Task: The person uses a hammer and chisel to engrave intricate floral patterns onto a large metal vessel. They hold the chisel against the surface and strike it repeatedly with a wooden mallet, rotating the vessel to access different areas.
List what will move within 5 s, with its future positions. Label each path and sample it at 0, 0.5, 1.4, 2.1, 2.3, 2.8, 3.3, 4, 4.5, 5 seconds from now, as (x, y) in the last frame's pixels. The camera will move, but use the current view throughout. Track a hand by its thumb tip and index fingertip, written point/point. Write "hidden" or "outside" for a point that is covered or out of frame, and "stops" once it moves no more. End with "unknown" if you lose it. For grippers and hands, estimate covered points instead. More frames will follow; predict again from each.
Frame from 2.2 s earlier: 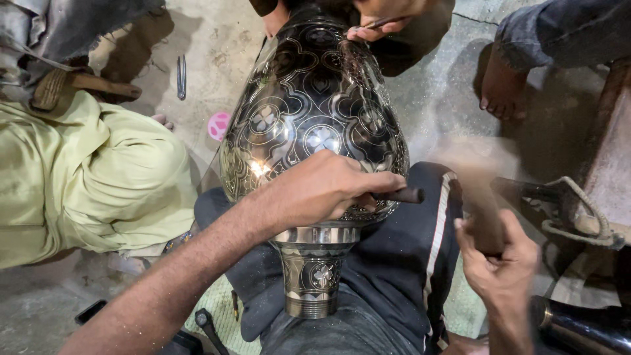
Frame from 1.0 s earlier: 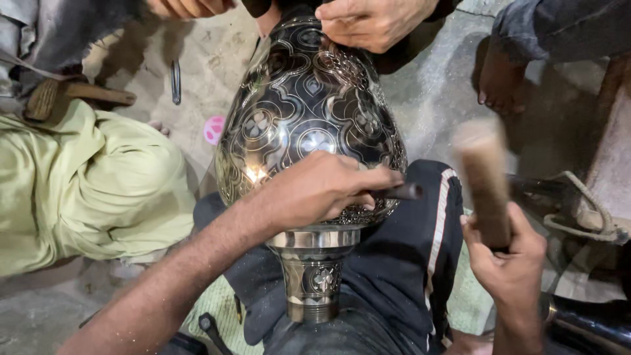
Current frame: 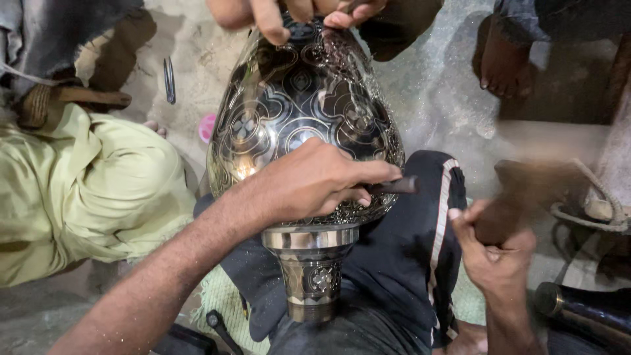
metal chisel: (392, 186) (389, 193) (393, 185) (394, 192) (394, 195) (390, 201) (392, 202) (398, 183) (399, 160) (405, 185)
wooden mallet stick: (523, 187) (443, 189) (522, 185) (506, 186) (516, 199) (432, 205) (536, 214) (457, 200) (418, 213) (422, 210)
left hand: (369, 196)/(392, 177) (357, 185)/(398, 179) (372, 198)/(392, 175) (379, 204)/(404, 183) (376, 208)/(400, 185) (370, 205)/(403, 189) (368, 208)/(402, 190) (379, 202)/(404, 173) (382, 185)/(408, 151) (384, 189)/(420, 177)
right hand: (454, 217)/(465, 210) (454, 218)/(467, 209) (459, 223)/(466, 202) (446, 224)/(457, 216) (443, 223)/(457, 220) (445, 227)/(457, 219) (450, 236)/(454, 221) (445, 228)/(452, 216) (416, 262)/(428, 243) (421, 253)/(431, 242)

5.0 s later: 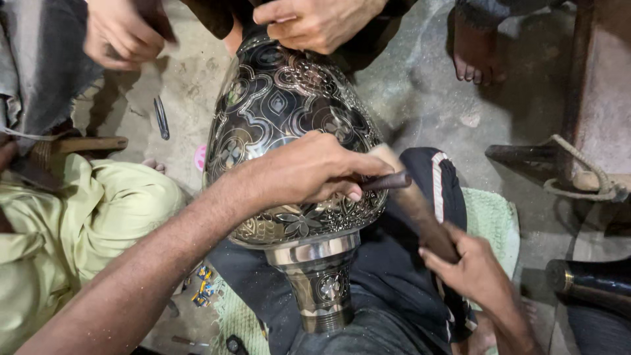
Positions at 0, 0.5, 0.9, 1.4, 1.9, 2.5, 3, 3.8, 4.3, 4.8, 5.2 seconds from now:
metal chisel: (383, 182) (377, 182) (378, 187) (378, 187) (377, 186) (382, 175) (383, 175) (380, 179) (381, 179) (384, 168) (366, 138)
wooden mallet stick: (416, 205) (458, 197) (432, 196) (512, 180) (433, 189) (435, 184) (499, 186) (439, 198) (506, 191) (431, 183) (419, 192)
left hand: (363, 190)/(395, 172) (363, 202)/(383, 170) (365, 205)/(388, 173) (363, 205)/(389, 174) (358, 200)/(385, 174) (366, 196)/(390, 166) (366, 189)/(392, 161) (365, 193)/(394, 168) (361, 186)/(391, 163) (369, 192)/(394, 161) (355, 170)/(371, 134)
right hand: (423, 248)/(431, 235) (435, 245)/(445, 229) (433, 236)/(444, 224) (434, 230)/(446, 221) (442, 227)/(454, 216) (434, 231)/(443, 220) (423, 231)/(435, 224) (443, 225)/(449, 219) (453, 227)/(456, 211) (432, 224)/(442, 205) (423, 244)/(440, 212)

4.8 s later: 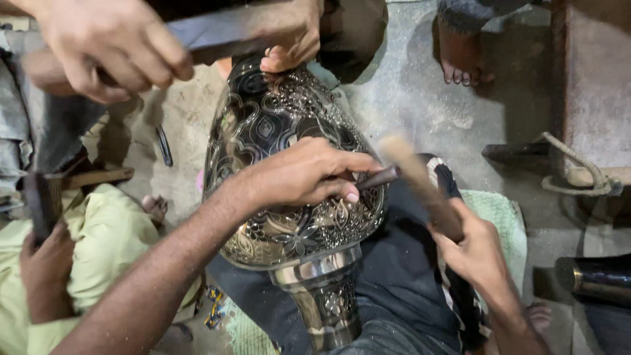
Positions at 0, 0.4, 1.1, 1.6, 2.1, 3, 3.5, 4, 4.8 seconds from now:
metal chisel: (375, 179) (355, 153) (360, 185) (357, 184) (357, 187) (357, 199) (352, 197) (355, 199) (362, 201)
wooden mallet stick: (426, 189) (415, 199) (409, 186) (479, 141) (416, 167) (417, 171) (414, 182) (512, 160) (495, 162)
left hand: (362, 204)/(385, 173) (347, 184)/(359, 148) (348, 208)/(358, 174) (347, 207)/(355, 176) (348, 208)/(358, 175) (342, 210)/(364, 183) (344, 213)/(357, 183) (343, 216)/(359, 185) (341, 211)/(367, 188)
right hand: (431, 230)/(439, 210) (423, 251)/(437, 217) (441, 225)/(444, 210) (439, 199)/(444, 193) (443, 194)/(448, 183) (436, 220)/(441, 196) (442, 210)/(447, 200) (437, 203)/(447, 202) (428, 202)/(437, 195)

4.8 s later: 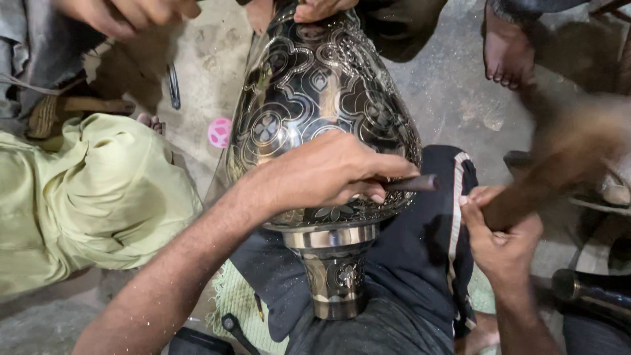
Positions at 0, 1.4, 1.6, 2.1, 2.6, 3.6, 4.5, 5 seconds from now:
metal chisel: (407, 184) (374, 140) (371, 144) (368, 153) (364, 159) (365, 154) (376, 150) (377, 147)
wooden mallet stick: (547, 168) (450, 168) (451, 146) (438, 121) (409, 133) (417, 112) (473, 90) (500, 96)
left hand: (382, 191)/(416, 171) (366, 164)/(369, 123) (362, 167)/(364, 126) (366, 173)/(361, 134) (356, 169)/(355, 135) (361, 171)/(361, 142) (372, 170)/(369, 132) (365, 169)/(365, 131)
right hand: (463, 198)/(474, 192) (478, 217)/(485, 195) (491, 192)/(497, 172) (512, 164)/(519, 139) (502, 151)/(505, 138) (497, 149)/(496, 140) (500, 161)/(510, 141) (490, 157)/(485, 131)

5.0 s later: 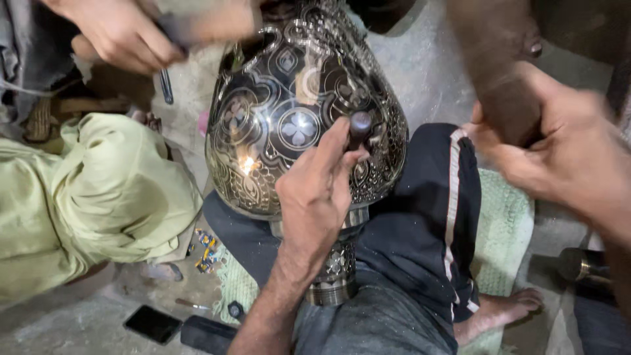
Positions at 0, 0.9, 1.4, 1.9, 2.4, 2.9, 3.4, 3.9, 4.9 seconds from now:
metal chisel: (357, 133) (356, 135) (358, 138) (346, 129) (332, 142) (331, 141) (330, 141) (329, 140) (327, 152)
wooden mallet stick: (493, 64) (491, 61) (440, 103) (526, 80) (402, 98) (368, 125) (363, 122) (351, 82) (364, 107)
left hand: (347, 156)/(342, 117) (343, 161)/(345, 124) (339, 161)/(350, 122) (336, 151)/(334, 115) (334, 152)/(329, 128) (330, 152)/(323, 141) (328, 152)/(327, 145) (327, 159)/(330, 131) (330, 156)/(328, 146)
right hand: (484, 134)/(478, 105) (488, 130)/(486, 111) (495, 136)/(498, 107) (498, 140)/(490, 109) (463, 145)/(473, 116) (472, 140)/(473, 114) (467, 136)/(466, 115) (466, 126)/(469, 101) (480, 134)/(486, 120)

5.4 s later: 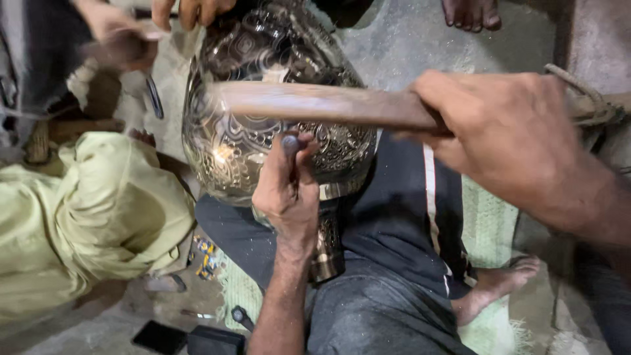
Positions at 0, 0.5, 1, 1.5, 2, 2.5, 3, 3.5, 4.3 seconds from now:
metal chisel: (291, 148) (288, 175) (287, 180) (292, 185) (267, 160) (246, 145) (283, 166) hidden hidden
wooden mallet stick: (330, 106) (320, 141) (284, 140) (293, 152) (336, 120) (487, 138) (411, 100) (258, 183) (312, 168)
left hand: (300, 148)/(285, 130) (293, 163)/(291, 156) (292, 160)/(293, 164) (297, 161)/(297, 162) (286, 147)/(276, 134) (272, 149)/(252, 138) (304, 155)/(273, 144) (297, 155)/(266, 144) (305, 154)/(280, 140)
right hand: (404, 137)/(430, 113) (404, 122)/(412, 119) (404, 123)/(423, 124) (400, 104)/(394, 107) (430, 100)/(438, 105) (414, 197)/(429, 189) (459, 167)/(474, 127) (409, 167)/(408, 136) (420, 155)/(421, 125)

